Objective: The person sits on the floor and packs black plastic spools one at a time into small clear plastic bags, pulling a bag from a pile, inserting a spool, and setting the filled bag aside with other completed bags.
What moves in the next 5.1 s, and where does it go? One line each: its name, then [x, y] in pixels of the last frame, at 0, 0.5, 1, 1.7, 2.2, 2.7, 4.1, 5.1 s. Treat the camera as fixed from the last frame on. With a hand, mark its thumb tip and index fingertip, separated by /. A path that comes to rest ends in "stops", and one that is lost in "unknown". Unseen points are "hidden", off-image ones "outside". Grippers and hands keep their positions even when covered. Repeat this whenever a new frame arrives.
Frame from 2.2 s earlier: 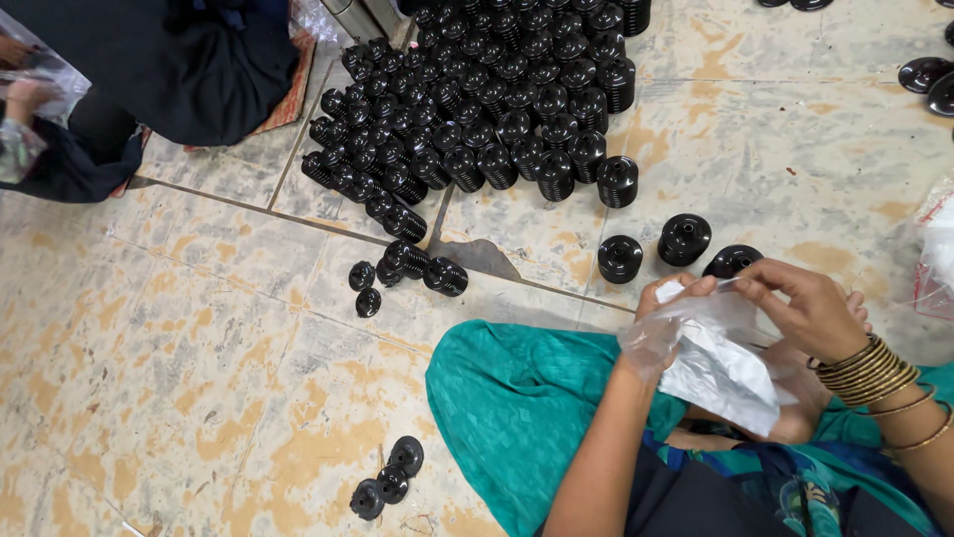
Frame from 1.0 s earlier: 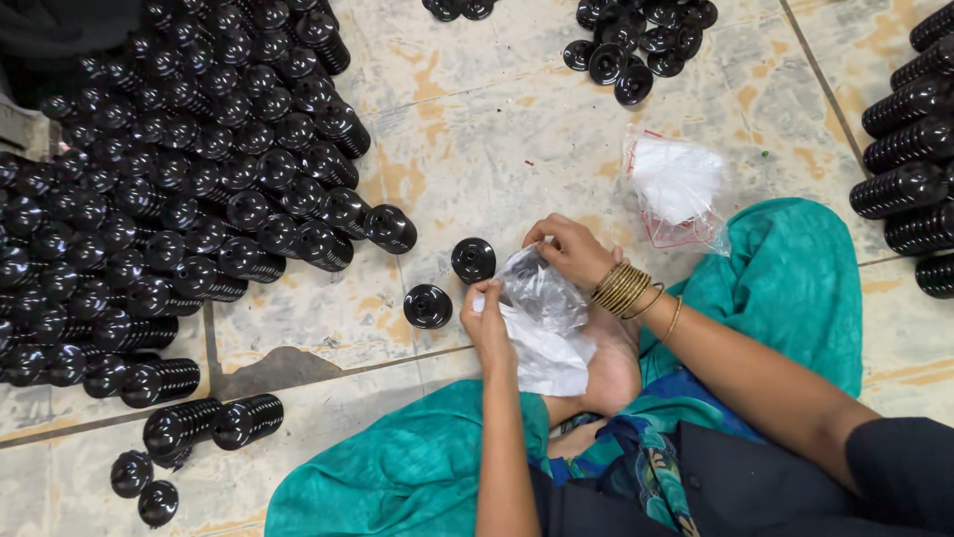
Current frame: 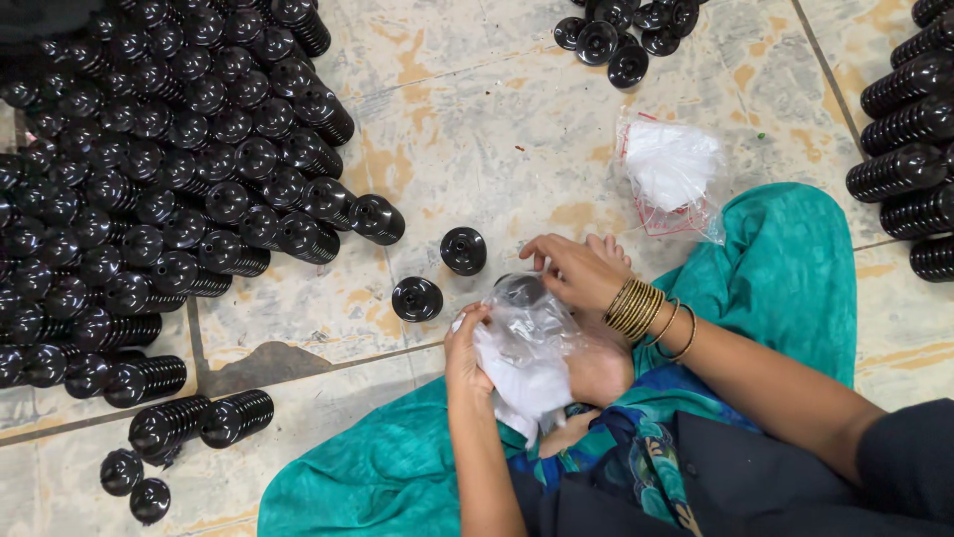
clear plastic bag: [529, 316] [525, 319] [531, 329] [527, 316] [532, 328] [519, 319] [538, 314] [511, 309]
bunch of whitish plastic bags: [525, 379] [525, 389] [528, 395] [535, 384] [528, 383] [528, 382] [551, 397] [519, 385]
black ribbed plastic spool: [520, 295] [520, 295] [520, 295] [520, 295] [520, 295] [520, 295] [548, 297] [522, 315]
left hand: [483, 312]/[479, 307] [485, 316]/[489, 310] [501, 331]/[495, 324] [487, 309]/[482, 309] [500, 324]/[499, 308] [504, 331]/[509, 317] [539, 341]/[542, 329] [494, 311]/[493, 303]
right hand: [548, 280]/[530, 260] [552, 293]/[532, 275] [552, 302]/[529, 283] [541, 288]/[529, 280] [563, 295]/[562, 300] [541, 304]/[541, 288] [512, 301]/[498, 289] [542, 307]/[534, 298]

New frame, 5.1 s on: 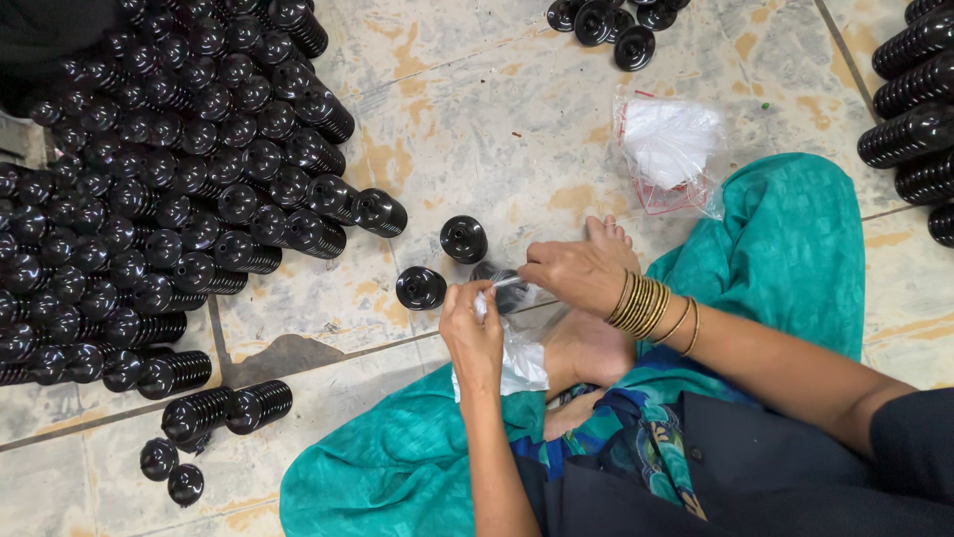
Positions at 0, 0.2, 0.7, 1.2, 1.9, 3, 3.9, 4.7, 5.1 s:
clear plastic bag: [507, 289] [506, 285] [510, 272] [519, 285] [515, 286] [525, 297] [563, 305] [555, 289] [622, 319]
bunch of whitish plastic bags: [516, 362] [514, 364] [519, 356] [526, 363] [524, 362] [544, 370] [570, 375] [547, 368] [544, 387]
black ribbed plastic spool: [504, 289] [506, 288] [515, 270] [529, 289] [521, 290] [536, 303] [583, 313] [569, 287] [651, 331]
left hand: [489, 291]/[488, 283] [484, 293]/[483, 285] [490, 286]/[487, 281] [498, 291]/[497, 282] [497, 299]/[497, 283] [505, 286]/[509, 294] [542, 286]/[545, 290] [527, 301]/[513, 282] [551, 318]/[550, 306]
right hand: [538, 286]/[530, 277] [531, 285]/[520, 263] [543, 286]/[549, 270] [551, 288]/[553, 272] [551, 291]/[540, 281] [569, 322]/[567, 312] [567, 297]/[565, 290] [578, 267]/[577, 261] [603, 260]/[605, 266]

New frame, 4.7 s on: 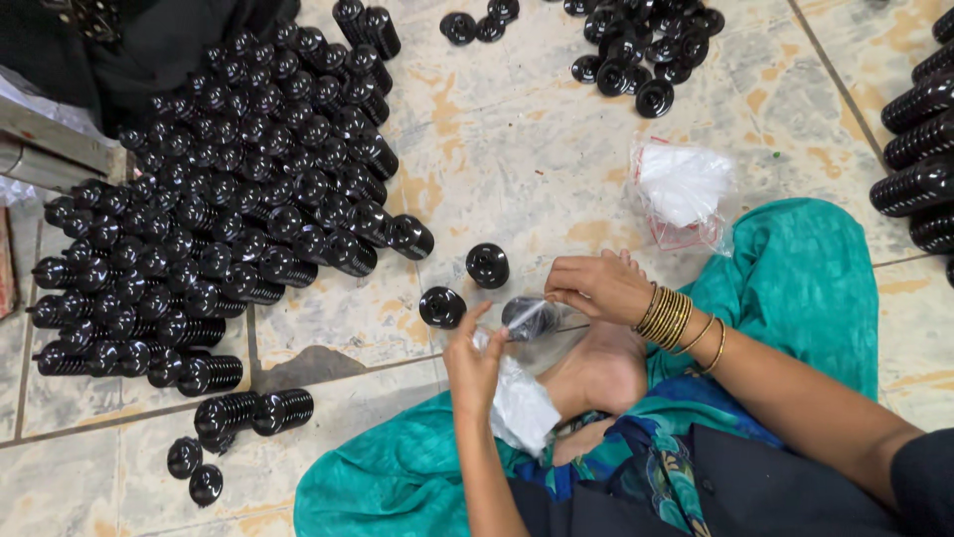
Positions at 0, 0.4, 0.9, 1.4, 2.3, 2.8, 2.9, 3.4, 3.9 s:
clear plastic bag: [532, 322] [592, 355] [531, 316] [549, 345] [542, 344] [540, 331] [534, 331] [527, 324] [524, 334]
bunch of whitish plastic bags: [520, 403] [511, 421] [541, 407] [548, 419] [550, 410] [532, 411] [545, 407] [547, 405] [533, 418]
black ribbed plastic spool: [529, 318] [598, 361] [532, 313] [551, 344] [543, 344] [540, 332] [534, 332] [527, 325] [524, 335]
left hand: [504, 333]/[492, 313] [522, 350]/[523, 338] [508, 327]/[510, 326] [531, 331]/[534, 330] [527, 331]/[525, 329] [534, 332]/[531, 328] [524, 325]/[522, 324] [527, 327]/[522, 324] [513, 329]/[511, 331]
right hand: [554, 302]/[554, 296] [574, 294]/[578, 301] [547, 365]/[548, 357] [540, 332]/[534, 323] [546, 335]/[534, 322] [545, 335]/[541, 319] [541, 330]/[538, 314] [543, 328]/[545, 320] [553, 337]/[554, 327]

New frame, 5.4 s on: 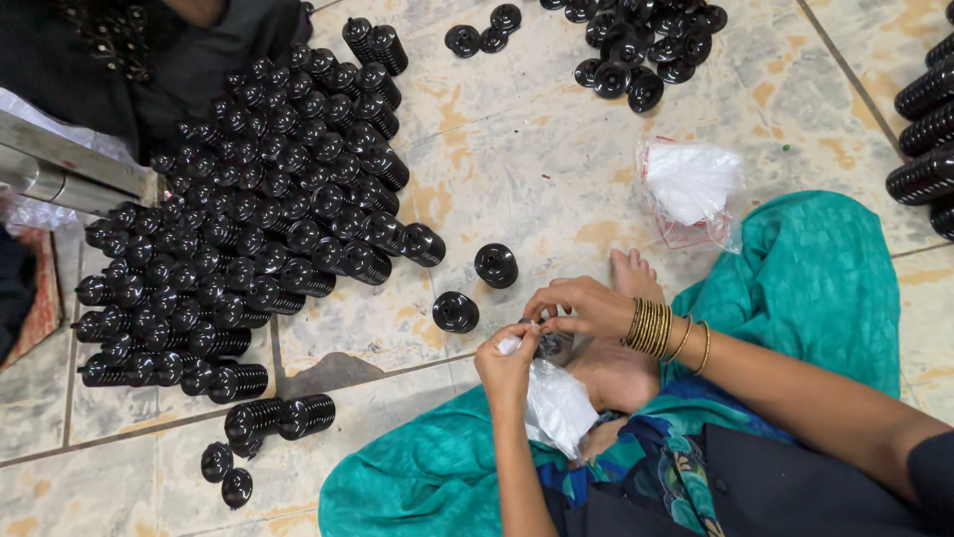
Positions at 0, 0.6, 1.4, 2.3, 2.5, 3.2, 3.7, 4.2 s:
clear plastic bag: [553, 342] [556, 348] [545, 332] [543, 339] [548, 335] [547, 333] [518, 310] [506, 289]
bunch of whitish plastic bags: [559, 406] [562, 414] [557, 402] [566, 404] [564, 403] [562, 401] [533, 368] [496, 340]
black ribbed plastic spool: [555, 343] [557, 350] [546, 334] [543, 339] [548, 335] [547, 333] [518, 309] [507, 290]
left hand: [532, 329]/[532, 330] [537, 338]/[534, 338] [532, 322]/[533, 324] [539, 326]/[540, 323] [541, 325]/[542, 322] [531, 330]/[531, 331] [504, 308]/[503, 311] [494, 278]/[490, 280]
right hand: [544, 332]/[530, 314] [550, 342]/[536, 332] [544, 324]/[540, 314] [542, 333]/[542, 326] [543, 319]/[544, 312] [539, 328]/[526, 310] [513, 304]/[505, 293] [502, 288]/[504, 278]

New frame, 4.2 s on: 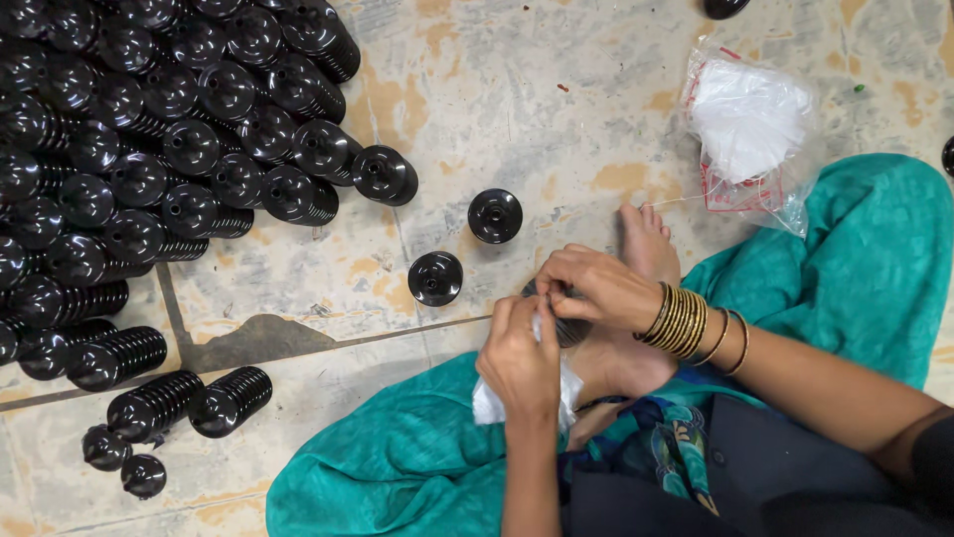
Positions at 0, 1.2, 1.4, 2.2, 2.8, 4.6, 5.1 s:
clear plastic bag: [558, 316] [599, 347] [602, 351] [612, 354] hidden hidden hidden
bunch of whitish plastic bags: [549, 391] [606, 425] [606, 432] [613, 442] hidden outside outside
black ribbed plastic spool: [559, 318] [599, 347] [602, 351] [611, 356] hidden hidden hidden
black ribbed plastic spool: [495, 216] [495, 216] [495, 216] [495, 216] [495, 216] [495, 216] [526, 221]
left hand: [543, 302]/[536, 302] [578, 335]/[573, 336] [583, 342]/[576, 340] [591, 347]/[582, 347] [699, 330]/[688, 293] outside outside
right hand: [550, 313]/[550, 295] [602, 351]/[601, 337] [604, 354]/[609, 341] [620, 346]/[624, 333] [643, 348]/[636, 337] unknown

